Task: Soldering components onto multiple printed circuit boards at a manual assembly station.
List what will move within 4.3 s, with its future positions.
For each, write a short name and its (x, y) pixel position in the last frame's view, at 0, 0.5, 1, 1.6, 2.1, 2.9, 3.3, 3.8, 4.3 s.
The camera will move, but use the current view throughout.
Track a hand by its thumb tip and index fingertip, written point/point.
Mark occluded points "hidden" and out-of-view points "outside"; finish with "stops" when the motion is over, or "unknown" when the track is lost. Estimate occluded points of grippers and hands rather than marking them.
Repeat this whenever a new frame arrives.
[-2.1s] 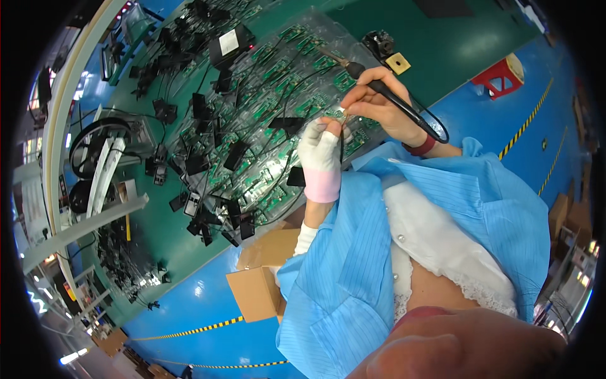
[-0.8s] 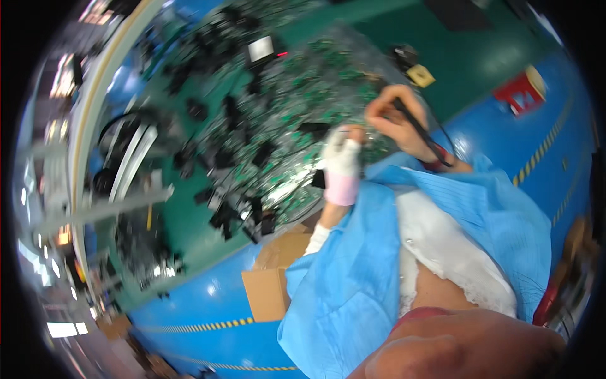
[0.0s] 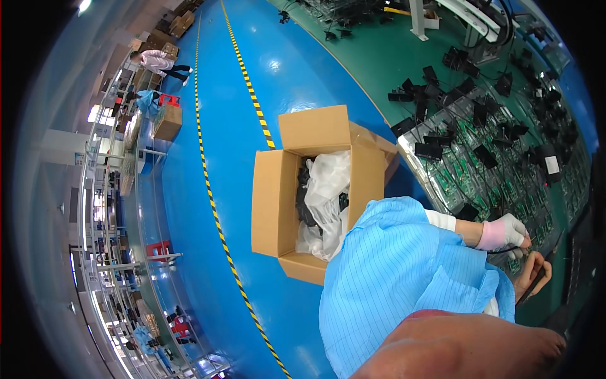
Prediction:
black soldering iron: (540, 276) (527, 293) (528, 321) (527, 337) (537, 293) (538, 270) (536, 293) (521, 301) (505, 308)
black cable with plastic bracket: (500, 251) (500, 261) (452, 141) (457, 188) (461, 203) (461, 203) (461, 203) (461, 203) (469, 176)
left hand: (526, 243)/(526, 246) (522, 254)/(522, 254) (508, 110)/(502, 115) (496, 231)/(501, 230) (411, 206)/(412, 202) (387, 196)/(389, 194) (396, 197)/(398, 195) (422, 220)/(423, 220) (505, 228)/(507, 221)
right hand: (533, 260)/(542, 259) (522, 273)/(529, 279) (523, 310)/(531, 316) (526, 333)/(530, 327) (535, 288)/(539, 283) (532, 271)/(538, 262) (530, 287)/(538, 282) (516, 292)/(524, 292) (501, 298)/(508, 300)

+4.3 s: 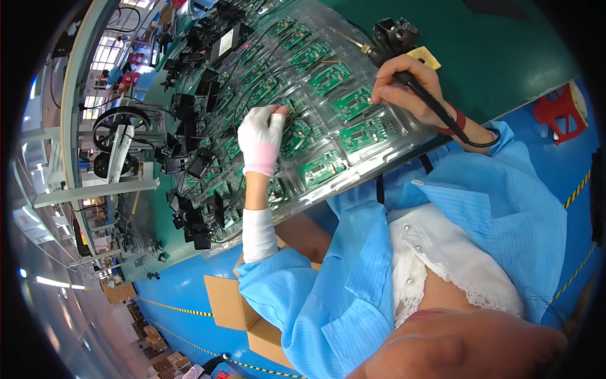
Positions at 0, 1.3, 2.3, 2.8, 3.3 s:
black soldering iron: (402, 77) (403, 95) (351, 53) (352, 77) (351, 77)
black cable with plastic bracket: (241, 172) (244, 164) (251, 158) stops
left hand: (281, 114)/(275, 111) (272, 106)/(274, 103) (300, 140)/(300, 135) (302, 145)/(299, 138) (304, 146)/(300, 139)
right hand: (383, 96)/(379, 76) (385, 114)/(373, 98) (330, 71)/(335, 61) (332, 92)/(339, 82) (333, 97)/(338, 85)

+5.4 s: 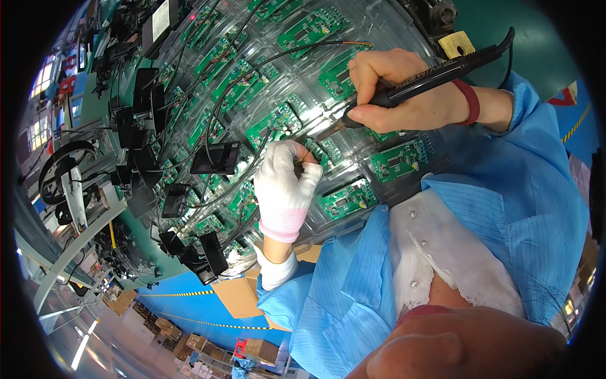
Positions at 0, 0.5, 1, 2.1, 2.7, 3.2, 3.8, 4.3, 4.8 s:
black soldering iron: hidden (397, 102) (396, 106) (401, 85) (395, 97) (393, 100) (388, 99) (396, 93) (394, 81)

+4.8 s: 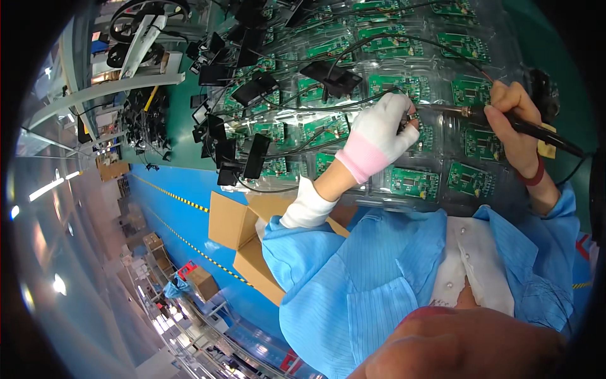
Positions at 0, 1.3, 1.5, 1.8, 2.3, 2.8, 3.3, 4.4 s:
black soldering iron: (507, 120) (502, 129) (499, 129) (498, 128) (494, 128) (494, 128) (517, 143) (523, 139)
left hand: (407, 125)/(405, 117) (397, 130)/(398, 121) (396, 129)/(397, 120) (395, 131)/(397, 122) (396, 131)/(398, 123) (398, 130)/(399, 122) (396, 128)/(396, 119) (388, 129)/(394, 119)
right hand: (485, 110)/(501, 116) (471, 122)/(489, 122) (467, 123)/(485, 123) (466, 125)/(484, 123) (463, 125)/(480, 121) (464, 125)/(480, 121) (492, 132)/(508, 133) (503, 122)/(518, 129)

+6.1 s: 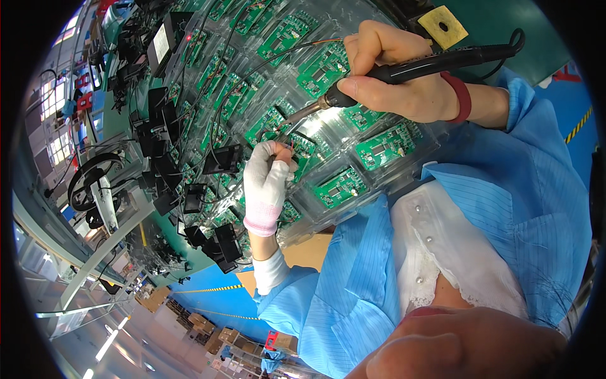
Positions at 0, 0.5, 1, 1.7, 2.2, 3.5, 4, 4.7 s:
black soldering iron: hidden (391, 75) (391, 75) (390, 75) (388, 84) (374, 106) (375, 107) (377, 95)
left hand: (281, 164)/(286, 148) (288, 162)/(291, 151) (294, 159)/(289, 152) (302, 161)/(297, 154) (309, 159)/(304, 155) unknown

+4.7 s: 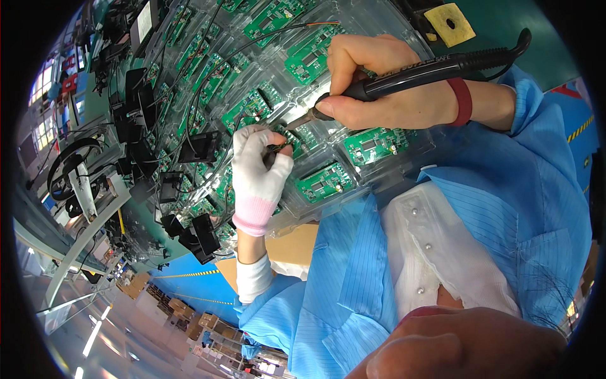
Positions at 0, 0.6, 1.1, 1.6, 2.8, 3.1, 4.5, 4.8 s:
black soldering iron: (377, 86) (375, 85) (378, 87) (376, 92) (376, 91) (376, 85) (378, 103) (397, 71)
left hand: (285, 154)/(281, 149) (282, 155)/(277, 147) (294, 151)/(290, 146) stops
right hand: (331, 112)/(350, 96) (329, 109)/(348, 94) (326, 111)/(344, 95) (330, 119)/(345, 105) (330, 119)/(348, 105) (332, 111)/(352, 96) (333, 127)/(351, 115) (344, 92)/(364, 80)

